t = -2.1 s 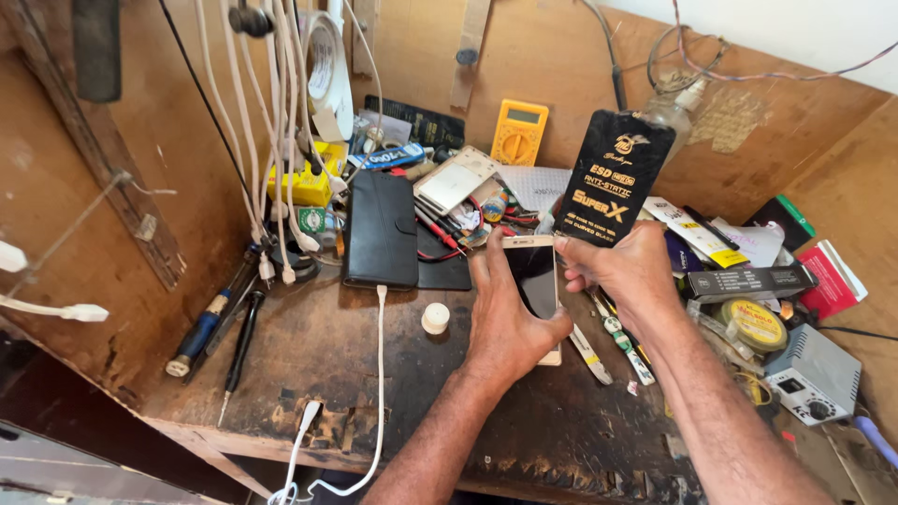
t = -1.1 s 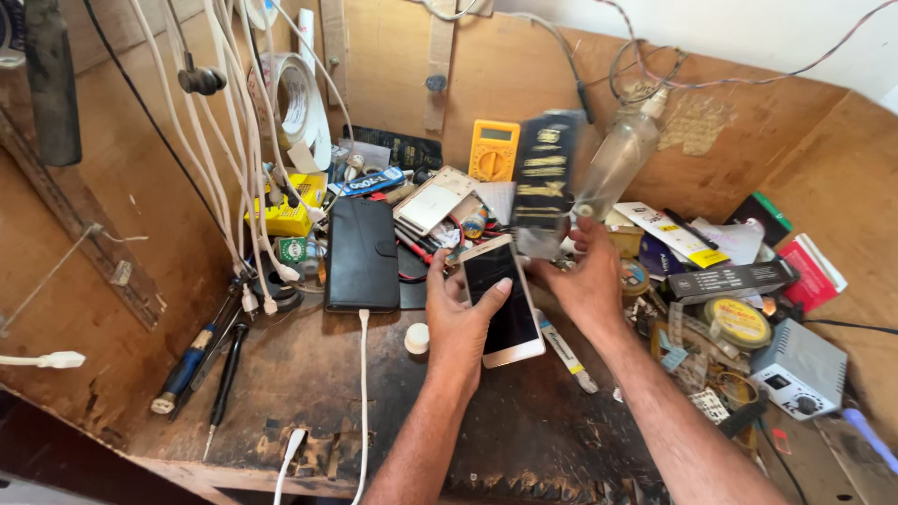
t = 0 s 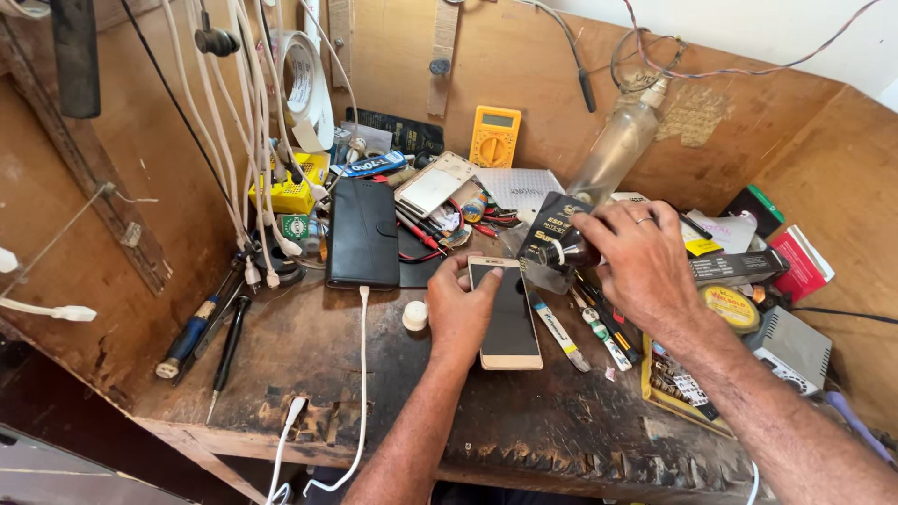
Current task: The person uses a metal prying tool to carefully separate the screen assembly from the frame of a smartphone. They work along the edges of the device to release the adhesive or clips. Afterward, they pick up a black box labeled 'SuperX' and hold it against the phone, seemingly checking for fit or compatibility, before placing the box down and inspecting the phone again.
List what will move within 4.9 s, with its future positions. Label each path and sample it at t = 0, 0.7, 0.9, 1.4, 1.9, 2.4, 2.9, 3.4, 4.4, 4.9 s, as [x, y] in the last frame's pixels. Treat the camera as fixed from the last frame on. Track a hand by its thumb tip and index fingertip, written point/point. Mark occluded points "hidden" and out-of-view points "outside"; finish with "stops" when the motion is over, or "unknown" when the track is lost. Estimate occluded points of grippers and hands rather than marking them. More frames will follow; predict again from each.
gold smartphone: [505, 314] [504, 313] [504, 314] [506, 313] [506, 313] [503, 309] [495, 295] [496, 300] [503, 348] [505, 345]
black SuperX screen protector card: [553, 233] [545, 233] [544, 232] [544, 231] [544, 230] [551, 221] [527, 183] [539, 187] [609, 273] [612, 283]
brown bottle with white label: [585, 244] [572, 243] [569, 243] [570, 241] [573, 240] [609, 216] [591, 243] [566, 237] [546, 242] [546, 242]
left hand: [497, 273]/[480, 257] [495, 271]/[479, 258] [495, 271]/[479, 257] [495, 270]/[479, 259] [496, 270]/[479, 257] [486, 265]/[476, 257] [463, 261]/[461, 253] [469, 266]/[466, 247] [490, 293]/[500, 280] [494, 287]/[501, 277]
right hand: [602, 266]/[578, 218] [596, 244]/[561, 216] [587, 240]/[557, 216] [593, 241]/[561, 215] [596, 248]/[564, 213] [579, 240]/[612, 186] [567, 246]/[598, 233] [531, 249]/[564, 226] [614, 291]/[571, 298] [568, 301]/[560, 313]

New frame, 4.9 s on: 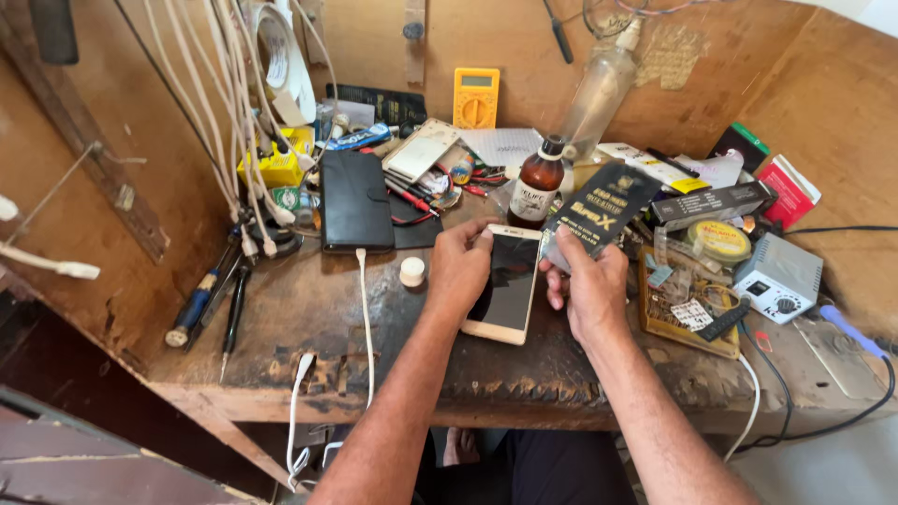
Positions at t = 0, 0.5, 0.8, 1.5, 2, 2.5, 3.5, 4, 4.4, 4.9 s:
gold smartphone: [505, 286] [509, 278] [511, 258] [516, 248] [517, 250] [516, 246] [523, 250] stops
black SuperX screen protector card: [603, 209] [600, 212] [615, 222] [626, 207] [630, 203] [624, 205] [635, 186] [594, 154] [560, 151] [541, 154]
left hand: [489, 229]/[495, 221] [546, 291]/[479, 230] [527, 284]/[483, 204] [526, 276]/[492, 192] [529, 279]/[492, 189] [533, 277]/[492, 188] [530, 285]/[506, 197] stops
right hand: [563, 232]/[556, 246] [561, 235]/[553, 251] [553, 238]/[555, 236] [554, 235]/[555, 237] [562, 230]/[563, 233] [567, 230]/[566, 232] [571, 235]/[580, 239] [571, 225]/[581, 227] [565, 222]/[572, 213] [557, 219]/[563, 205]

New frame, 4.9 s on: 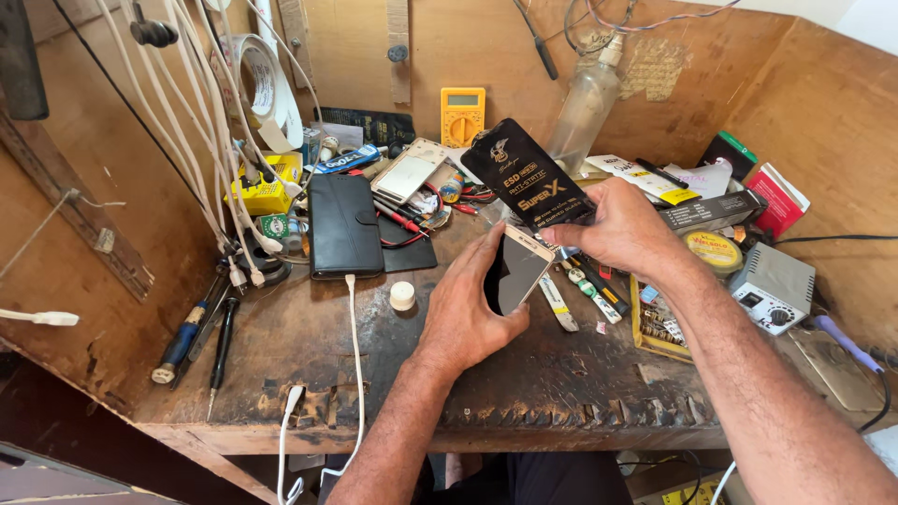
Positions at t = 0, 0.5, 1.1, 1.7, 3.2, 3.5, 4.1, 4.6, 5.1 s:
black SuperX screen protector card: [526, 177] [519, 181] [501, 179] [528, 155] [575, 162] [552, 164] [510, 158] stops
right hand: [546, 241]/[552, 227] [542, 239]/[545, 222] [533, 229]/[538, 211] [535, 222]/[545, 219] [549, 239]/[560, 236] [548, 240]/[557, 239] [528, 232]/[539, 234] [533, 234]/[542, 233] [527, 233]/[535, 229]

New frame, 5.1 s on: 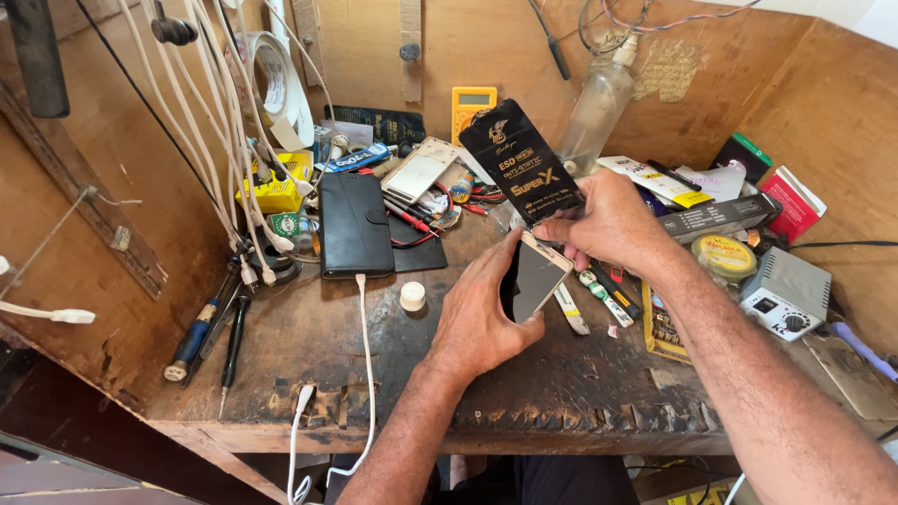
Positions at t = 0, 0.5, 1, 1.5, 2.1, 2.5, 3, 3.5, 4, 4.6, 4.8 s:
black SuperX screen protector card: [521, 164] [544, 155] [572, 162] [593, 172] [608, 191] [619, 199] [640, 216] [656, 228] [655, 237] [650, 236] [648, 234]
left hand: [535, 317]/[514, 223] [535, 317]/[491, 209] [537, 317]/[492, 211] [538, 317]/[493, 211] [538, 321]/[495, 214] [536, 320]/[497, 215] [535, 323]/[499, 220] [539, 323]/[500, 221] [537, 325]/[507, 226] stops
right hand: [541, 235]/[549, 232] [544, 235]/[552, 232] [558, 241]/[569, 239] [570, 249]/[578, 244] [576, 255]/[581, 254] [579, 260]/[585, 258] [579, 266]/[590, 266] [584, 269]/[589, 271] [583, 271]/[585, 274] [576, 270]/[581, 272] [575, 268]/[579, 271]

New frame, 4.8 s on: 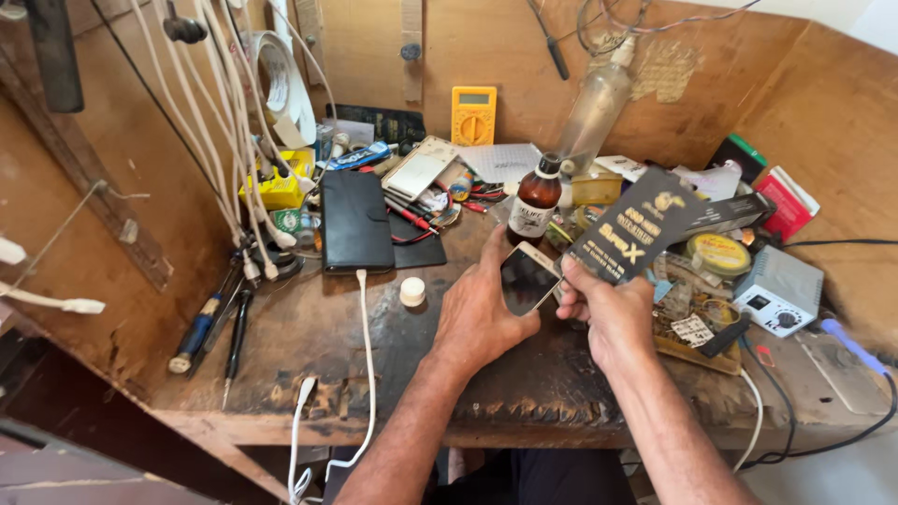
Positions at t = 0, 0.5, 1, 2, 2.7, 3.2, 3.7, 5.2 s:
gold smartphone: [529, 281] [521, 274] [518, 271] [510, 269] [510, 269] [510, 268] [481, 260] [482, 267]
black SuperX screen protector card: [636, 229] [631, 243] [640, 262] [562, 278] [562, 278] [562, 278] [562, 274] [583, 222]
left hand: [531, 316]/[493, 224] [526, 305]/[488, 222] [529, 303]/[482, 219] [522, 300]/[475, 217] [519, 300]/[476, 218] [521, 297]/[474, 216] [514, 257]/[437, 203] [459, 250]/[443, 234]
right hand: [564, 262]/[569, 265] [557, 275]/[561, 274] [574, 272]/[574, 277] [553, 248]/[554, 244] [551, 245]/[549, 251] [562, 236]/[553, 240] [552, 289]/[584, 262] [532, 271]/[537, 269]

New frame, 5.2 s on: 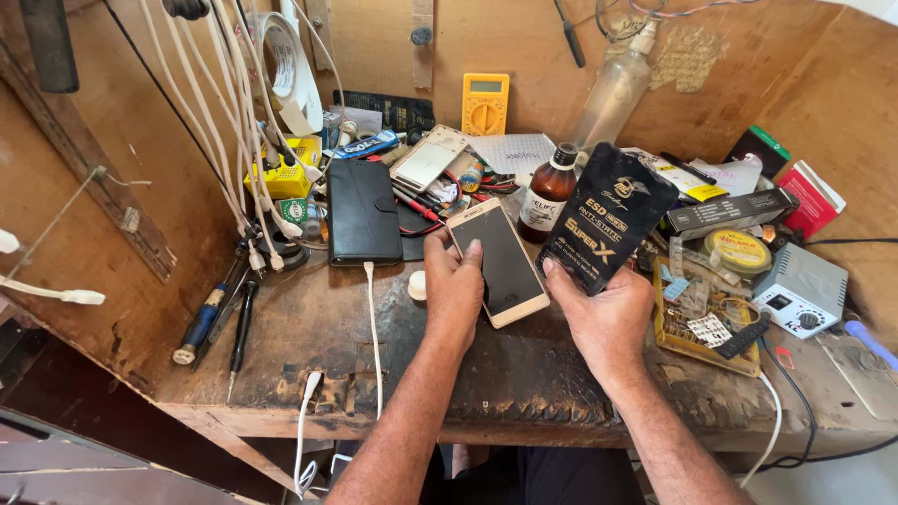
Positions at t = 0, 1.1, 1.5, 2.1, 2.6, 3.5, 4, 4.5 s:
black SuperX screen protector card: [608, 219] [596, 198] [579, 185] [612, 225] [624, 247] [611, 232] stops
left hand: [475, 245]/[459, 228] [469, 237]/[462, 224] [515, 238]/[465, 222] [504, 237]/[462, 219] [522, 241]/[470, 216] [533, 255]/[488, 200] [529, 252]/[479, 204] [530, 256]/[483, 206]
right hand: [552, 268]/[557, 267] [547, 252]/[547, 246] [536, 248]/[536, 245] [546, 286]/[553, 279] [549, 295]/[556, 288] [547, 282]/[553, 281] stops

